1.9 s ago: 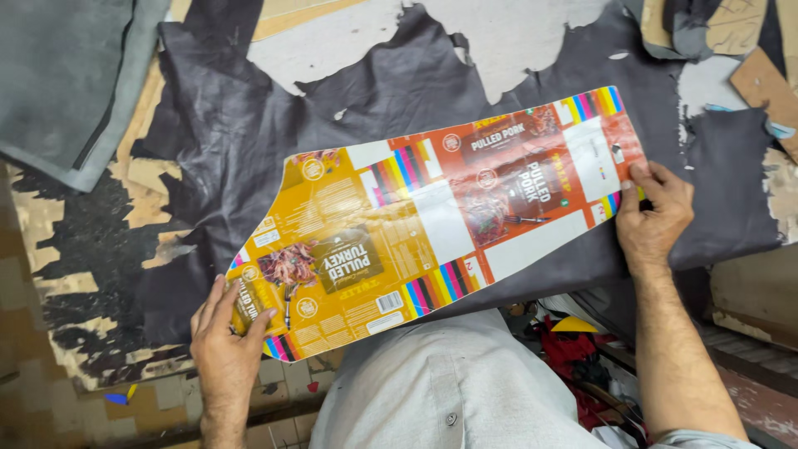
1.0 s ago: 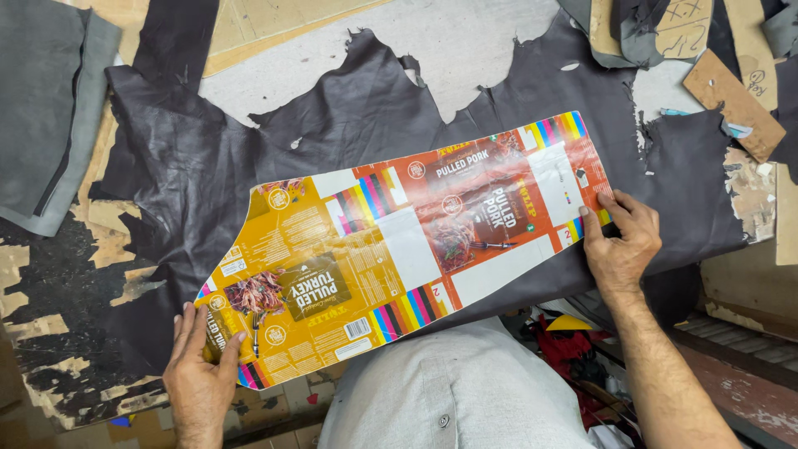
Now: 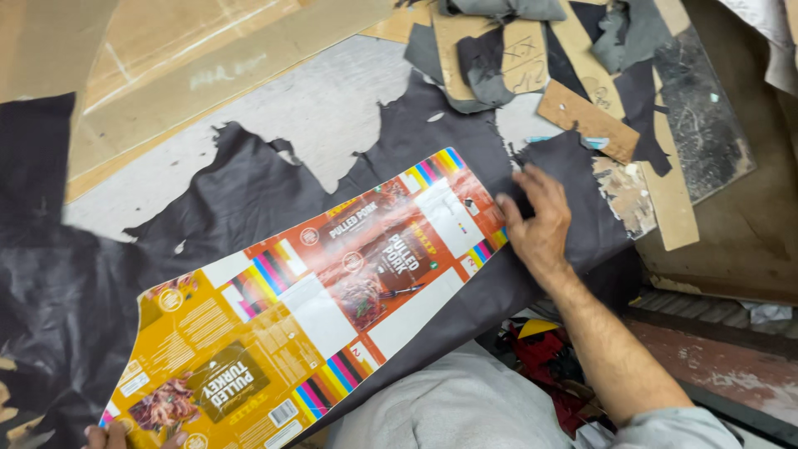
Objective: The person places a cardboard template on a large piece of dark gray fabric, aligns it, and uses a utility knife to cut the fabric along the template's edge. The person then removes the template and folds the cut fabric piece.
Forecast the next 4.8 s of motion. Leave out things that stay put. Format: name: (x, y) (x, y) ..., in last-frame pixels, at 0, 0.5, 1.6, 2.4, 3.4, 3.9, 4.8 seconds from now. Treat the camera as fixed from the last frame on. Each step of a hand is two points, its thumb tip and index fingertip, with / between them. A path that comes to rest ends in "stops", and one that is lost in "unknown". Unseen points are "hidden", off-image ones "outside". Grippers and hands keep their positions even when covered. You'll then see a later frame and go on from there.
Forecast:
printed cardboard sleeve template: hidden hidden (310, 316) (314, 288) (314, 288) (311, 276) (305, 287)
large dark gray leather fabric: (268, 218) (271, 214) (268, 231) (289, 216) (299, 180) (299, 187) (287, 178)
right hand: (503, 202)/(516, 176) (547, 137)/(549, 129) outside (457, 103)/(469, 97) (489, 55)/(493, 46) (380, 133)/(368, 106) (341, 123)/(336, 121)

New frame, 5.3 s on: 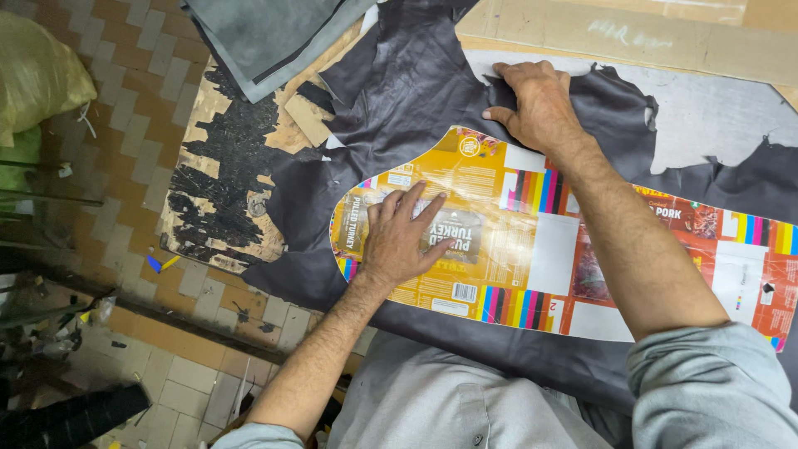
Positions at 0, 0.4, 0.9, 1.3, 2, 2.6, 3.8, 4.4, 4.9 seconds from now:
printed cardboard sleeve template: (555, 249) (546, 237) (537, 230) (541, 228) (507, 234) (476, 235) (560, 263) (555, 265) (568, 288)
large dark gray leather fabric: (598, 143) (603, 155) (603, 147) (626, 139) (571, 128) (534, 127) (613, 179) stops
left hand: (451, 244)/(440, 196) (452, 243)/(439, 189) (453, 241)/(437, 186) (453, 239)/(436, 185) (451, 241)/(433, 185) (453, 243)/(431, 187) (358, 301)/(348, 224) (346, 299)/(336, 222) (361, 294)/(351, 228)
right hand: (487, 114)/(496, 75) (481, 87)/(491, 88) (468, 70)/(475, 68) (450, 16)/outside (367, 153)/(345, 132) (323, 175)/(305, 163) (700, 365)/(765, 338) (715, 365)/(779, 345) (785, 374)/(796, 351)

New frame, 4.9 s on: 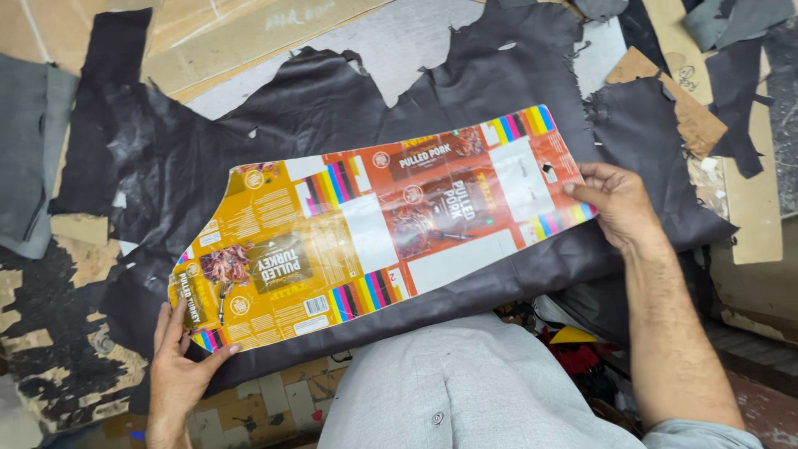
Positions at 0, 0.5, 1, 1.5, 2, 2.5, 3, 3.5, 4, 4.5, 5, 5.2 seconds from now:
printed cardboard sleeve template: (372, 232) (306, 262) (55, 230) (416, 228) (410, 202) (400, 206) (402, 202) (414, 195) (415, 199) (203, 202) (333, 203) (382, 225)
left hand: (232, 346)/(182, 301) (234, 335)/(185, 316) (56, 311)/outside (423, 307)/(448, 287) (288, 313)/(233, 271) (284, 317)/(225, 276) (281, 314)/(221, 274) (274, 305)/(210, 270) (228, 296)/(151, 276) (228, 267)/(149, 242) (314, 318)/(355, 284) (368, 317)/(395, 297)
right hand: (565, 187)/(568, 164) (506, 251)/(489, 215) (476, 241)/(464, 232) (590, 178)/(589, 147) (586, 161)/(578, 145) (592, 158)/(593, 143) (587, 162)/(588, 151) (586, 166)/(589, 161) (574, 154)/(578, 154) (452, 235)/(447, 216) (632, 145)/(552, 130) (583, 181)/(578, 150)

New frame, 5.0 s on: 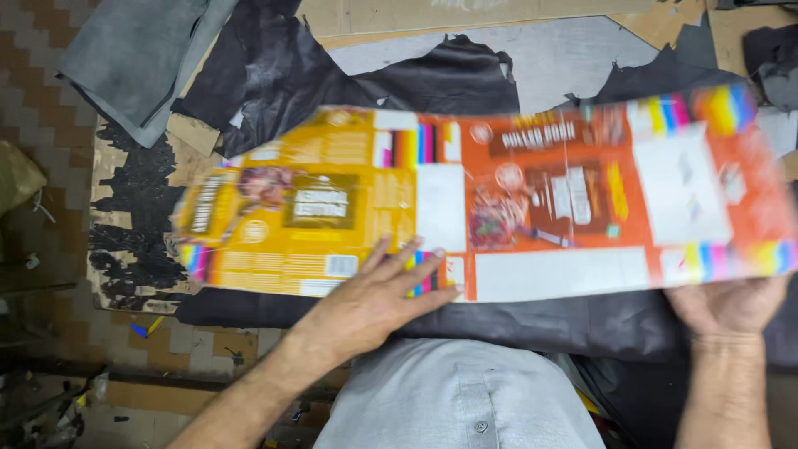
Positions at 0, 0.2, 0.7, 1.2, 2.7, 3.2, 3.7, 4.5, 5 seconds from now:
printed cardboard sleeve template: (449, 206) (470, 237) (484, 237) (486, 233) (448, 227) (437, 231) (448, 231) (466, 225) (461, 225)
large dark gray leather fabric: (474, 100) (474, 100) (474, 100) (474, 100) (460, 119) (465, 127) (466, 128) (477, 123) (457, 118)
left hand: (400, 306)/(450, 290) (432, 319)/(464, 311) (327, 292)/(299, 229) (323, 279)/(289, 224) (289, 281)/(261, 231) (285, 285)/(259, 234) (292, 282)/(265, 232) (303, 277)/(271, 224) (297, 245)/(270, 210)
right hand: (788, 264)/(688, 213) (692, 270)/(693, 237) (696, 276)/(714, 249) (694, 278)/(707, 253) (704, 207)/(731, 202) (723, 211)/(732, 205) (695, 201)/(717, 196) (707, 189)/(701, 193) (438, 173)/(438, 153)

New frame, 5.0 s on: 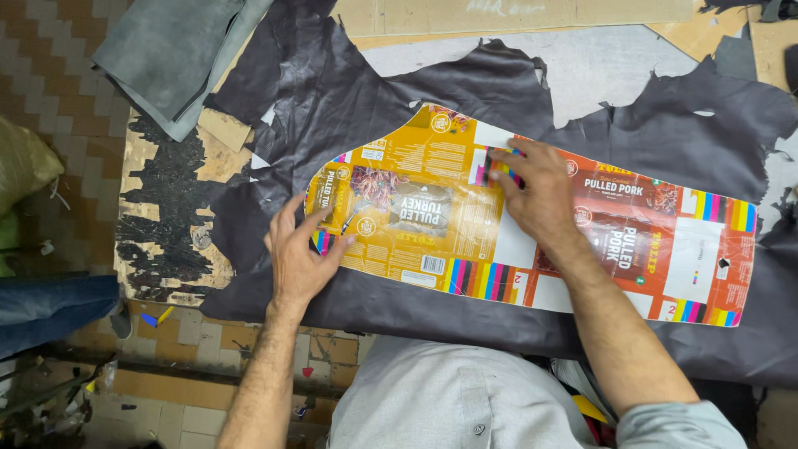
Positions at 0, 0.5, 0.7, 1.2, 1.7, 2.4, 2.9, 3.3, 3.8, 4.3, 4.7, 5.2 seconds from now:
printed cardboard sleeve template: (521, 227) (526, 220) (524, 218) (524, 218) (520, 229) (520, 220) (523, 216) (520, 213) (520, 217) (505, 223) (498, 221) (452, 207)
left hand: (354, 241)/(330, 205) (440, 89)/(425, 67) (442, 73)/(431, 61) (435, 64)/(424, 50) (327, 275)/(315, 218) (334, 261)/(318, 208) (337, 260)/(322, 207) (335, 259)/(321, 208) (333, 262)/(319, 209) (313, 262)/(302, 213) (307, 262)/(296, 211) (307, 256)/(296, 207)
right hand: (498, 175)/(501, 155) (439, 165)/(450, 136) (439, 164)/(451, 137) (443, 163)/(450, 135) (634, 323)/(686, 279) (657, 319)/(717, 287) (653, 312)/(699, 291) unknown

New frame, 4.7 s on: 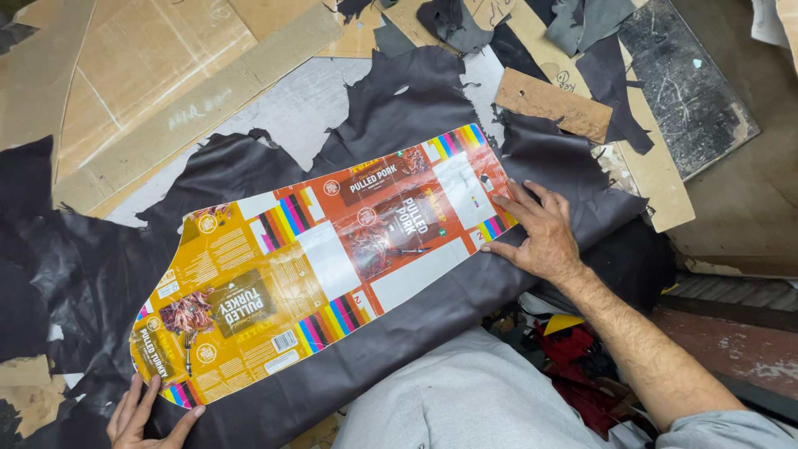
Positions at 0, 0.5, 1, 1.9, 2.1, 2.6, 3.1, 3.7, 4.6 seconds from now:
printed cardboard sleeve template: (327, 259) (314, 262) (313, 263) (310, 281) (311, 279) (313, 276) (313, 269) (304, 266) (326, 256)
light blue utility knife: hidden hidden hidden hidden hidden hidden hidden (569, 159) (537, 180)
left hand: (203, 411)/(157, 377) (200, 406)/(159, 372) (230, 381)/(175, 390) (219, 404)/(219, 391) (229, 385)/(204, 384) (222, 406)/(228, 378) (224, 396)/(233, 382) (229, 390)/(214, 384) (253, 366)/(204, 373)
right hand: (484, 252)/(497, 197) (503, 212)/(519, 169) (512, 148)/(519, 135) (479, 124)/(478, 107) (479, 127)/(487, 119) (491, 124)/(490, 86) (521, 137)/(532, 104) (535, 217)/(531, 196) (539, 210)/(549, 159)

